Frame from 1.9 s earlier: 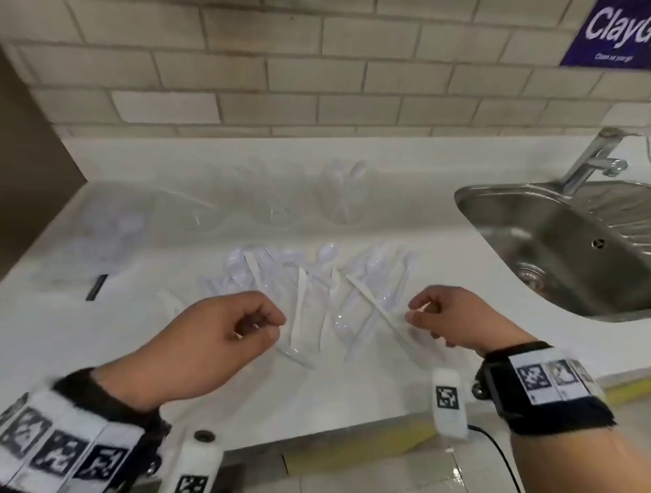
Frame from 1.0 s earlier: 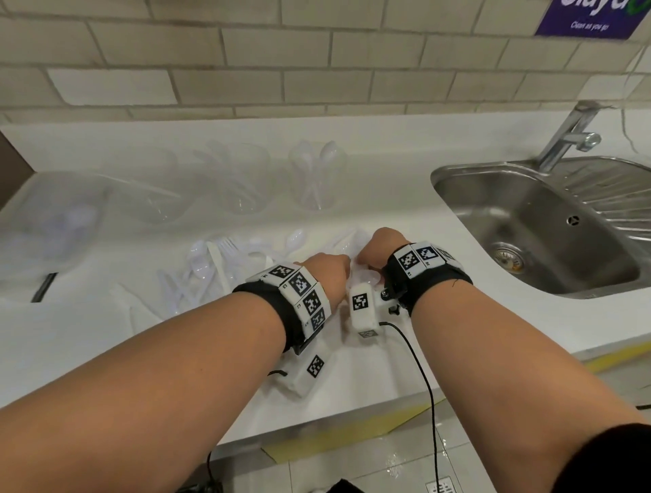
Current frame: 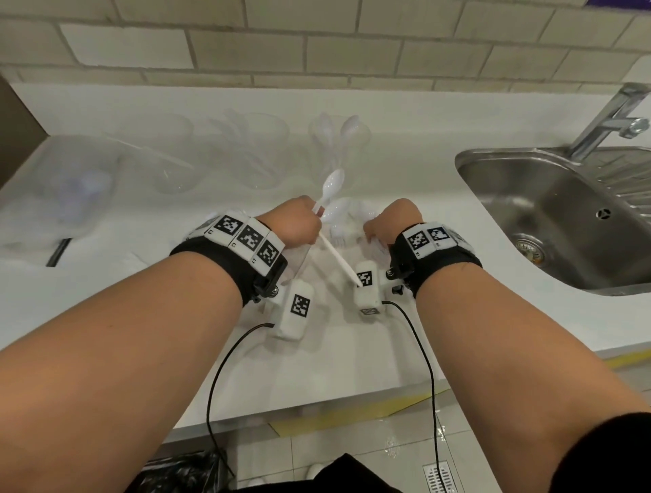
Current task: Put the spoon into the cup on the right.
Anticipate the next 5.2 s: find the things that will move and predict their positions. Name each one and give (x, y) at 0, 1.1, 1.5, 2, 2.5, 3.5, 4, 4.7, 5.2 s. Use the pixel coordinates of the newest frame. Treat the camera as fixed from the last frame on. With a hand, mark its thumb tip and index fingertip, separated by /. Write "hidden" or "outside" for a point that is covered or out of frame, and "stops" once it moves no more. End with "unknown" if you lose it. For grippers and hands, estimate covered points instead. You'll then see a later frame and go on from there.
white plastic knife: (338, 257) (292, 245) (279, 252) (260, 231) (216, 219) (211, 233) (234, 225) (215, 219) (229, 219)
bunch of plastic spoons: (325, 198) (274, 201) (278, 202) (281, 206) (227, 193) (220, 213) (248, 197) (225, 203) (246, 199)
bunch of clear plastic forks: hidden hidden hidden hidden hidden (277, 216) (283, 183) (305, 173) (275, 198)
left hand: (310, 233)/(320, 227) (283, 197)/(276, 182) (281, 199)/(268, 165) (283, 206)/(288, 212) (235, 200)/(243, 202) (229, 205)/(235, 207) (258, 204)/(273, 209) (234, 199)/(241, 188) (242, 183)/(257, 177)
right hand: (367, 233)/(379, 233) (310, 195)/(302, 204) (271, 230)/(265, 224) (264, 236)/(261, 239) (319, 207)/(302, 201) (283, 222)/(295, 222) (254, 169)/(253, 197) (277, 172)/(273, 177) (231, 220)/(236, 217)

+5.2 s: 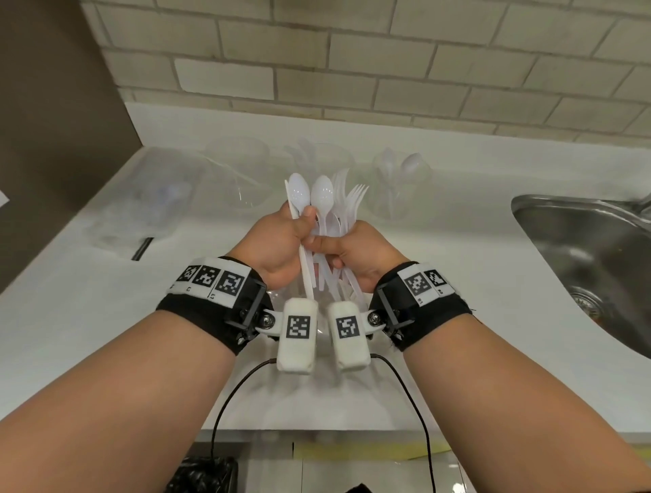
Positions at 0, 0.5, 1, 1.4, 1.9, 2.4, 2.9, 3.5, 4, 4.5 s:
white plastic knife: (300, 240) (237, 160) (235, 164) (234, 166) stops
bunch of plastic spoons: (317, 224) (345, 202) (293, 181) (284, 180) (307, 196) (308, 205) (301, 214) (292, 223) (293, 226) (288, 228)
bunch of clear plastic forks: (346, 226) (372, 204) (318, 184) (310, 182) (341, 195) (335, 201) (326, 200) (369, 188) (355, 184) (336, 158)
left hand: (317, 208)/(327, 204) (228, 120)/(241, 127) (219, 139)/(213, 143) (253, 126)/(252, 151) (301, 191)/(315, 206) (312, 199)/(321, 206) (321, 216)/(322, 220) (311, 232)/(316, 233) (310, 233)/(315, 231) (303, 232)/(311, 232)
right hand: (304, 241)/(308, 239) (330, 215)/(332, 215) (281, 196)/(282, 197) (272, 194)/(273, 191) (302, 197)/(299, 199) (313, 199)/(303, 204) (309, 183)/(296, 200) (359, 159)/(336, 180) (327, 150)/(330, 166) (336, 136)/(331, 141)

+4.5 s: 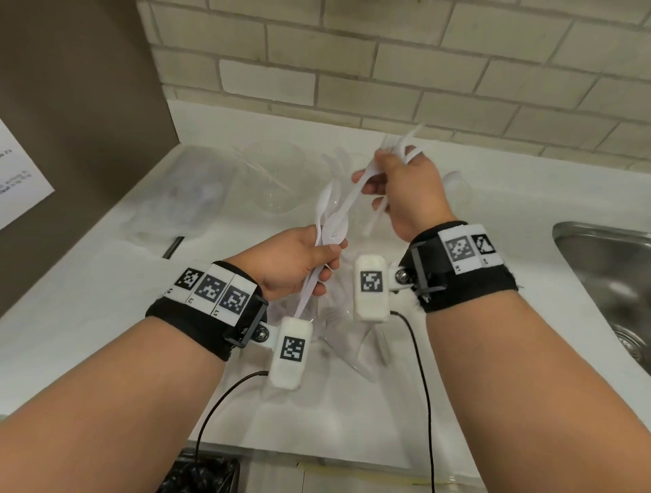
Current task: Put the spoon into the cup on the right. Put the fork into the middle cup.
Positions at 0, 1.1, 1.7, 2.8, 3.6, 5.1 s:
bunch of plastic spoons: (323, 242) (309, 229) (393, 254) (435, 185) (437, 199) (437, 199)
bunch of clear plastic forks: (381, 175) (351, 184) stops
left hand: (340, 248)/(348, 249) (326, 231)/(336, 235) (404, 248)/(400, 274) (322, 330)/(316, 297) (346, 291)/(359, 271) (323, 237)/(329, 240)
right hand: (384, 151)/(377, 156) (358, 128)/(375, 121) (377, 220)/(374, 206) (431, 165)/(443, 158) (379, 305)/(391, 297) (374, 257)/(374, 251)

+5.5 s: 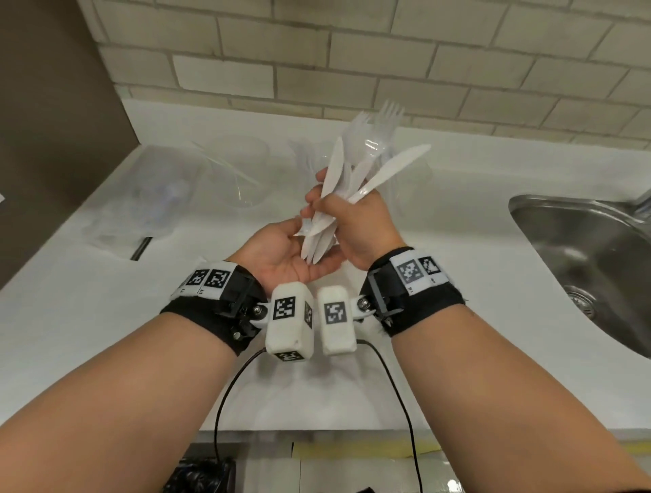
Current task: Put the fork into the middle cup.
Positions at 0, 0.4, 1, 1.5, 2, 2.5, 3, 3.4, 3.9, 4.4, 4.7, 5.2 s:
bunch of white plastic knives: (341, 198) (330, 203) (295, 237) (270, 234) (288, 251) (290, 247) (290, 234) (318, 203) (306, 211) (305, 171) (318, 83) (235, 63)
bunch of clear plastic forks: (358, 168) (347, 172) (302, 211) (261, 212) (296, 214) (298, 215) (294, 229) (287, 236) (288, 242) (286, 232) (245, 217) (165, 198)
left hand: (303, 217)/(333, 233) (303, 215)/(335, 233) (315, 213)/(321, 229) (272, 192)/(276, 210) (313, 224)/(318, 240) (311, 224)/(318, 237) (309, 227)/(308, 227) (312, 229)/(299, 233) (306, 213)/(313, 198) (302, 218)/(300, 221) (258, 214)/(260, 218) (182, 200)/(190, 205)
right hand: (318, 203)/(316, 181) (304, 226)/(306, 198) (275, 263)/(264, 243) (299, 233)/(302, 243) (285, 203)/(307, 212) (328, 153)/(317, 174) (295, 198)/(297, 193) (356, 137)/(349, 143) (280, 190)/(289, 187) (295, 130)/(298, 136) (341, 42)/(332, 40) (236, 71)/(233, 52)

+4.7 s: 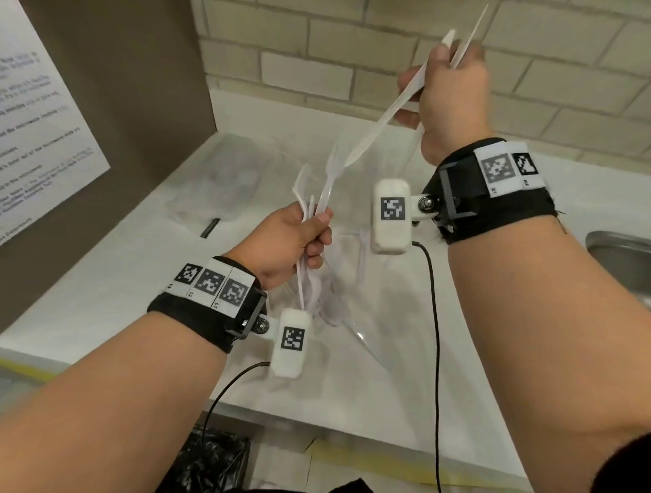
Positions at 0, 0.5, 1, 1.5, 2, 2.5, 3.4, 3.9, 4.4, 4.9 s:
bunch of white plastic knives: (422, 92) (334, 67) (304, 163) stops
bunch of clear plastic forks: (315, 213) (245, 184) (259, 189) (322, 200) (352, 215) (371, 224) (396, 222) (398, 222) (431, 176) (417, 133)
left hand: (329, 212)/(329, 216) (260, 189)/(266, 195) (273, 187)/(280, 195) (330, 183)/(336, 188) (362, 216)/(367, 221) (378, 231)/(393, 247) (379, 214)/(356, 230) (369, 234)/(383, 213) (361, 286)/(353, 260) (266, 327)/(270, 290)
right hand: (443, 52)/(434, 48) (325, 72)/(326, 53) (313, 114)/(321, 96) (348, 247)/(353, 242) (415, 171)/(408, 190) (396, 178)/(390, 185) (410, 184)/(408, 188) (371, 218)/(375, 218) (418, 161)/(415, 160) (399, 133)/(405, 126)

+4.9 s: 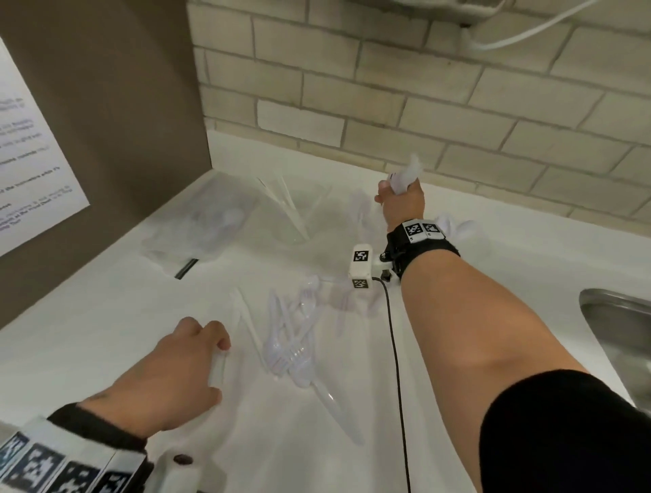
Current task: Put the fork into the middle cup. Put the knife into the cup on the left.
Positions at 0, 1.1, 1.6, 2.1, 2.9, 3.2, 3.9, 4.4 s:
bunch of clear plastic forks: (402, 185) (346, 216) stops
bunch of mixed plastic cutlery: (293, 335) (293, 335) (304, 328) (301, 310) (314, 297) (334, 277) (352, 247) (346, 271)
left hand: (224, 387)/(234, 345) (263, 326)/(301, 299) (275, 320)/(308, 306) (281, 334)/(289, 303) (281, 329)/(300, 319) (286, 314)/(299, 309) (342, 286)/(351, 299) (333, 283)/(350, 288)
right hand: (384, 184)/(391, 177) (348, 291)/(376, 288) (338, 319)/(341, 325) (282, 346)/(313, 301) (318, 309)/(317, 297) (312, 290)/(335, 271) (336, 255)/(347, 236) (322, 273)/(327, 258)

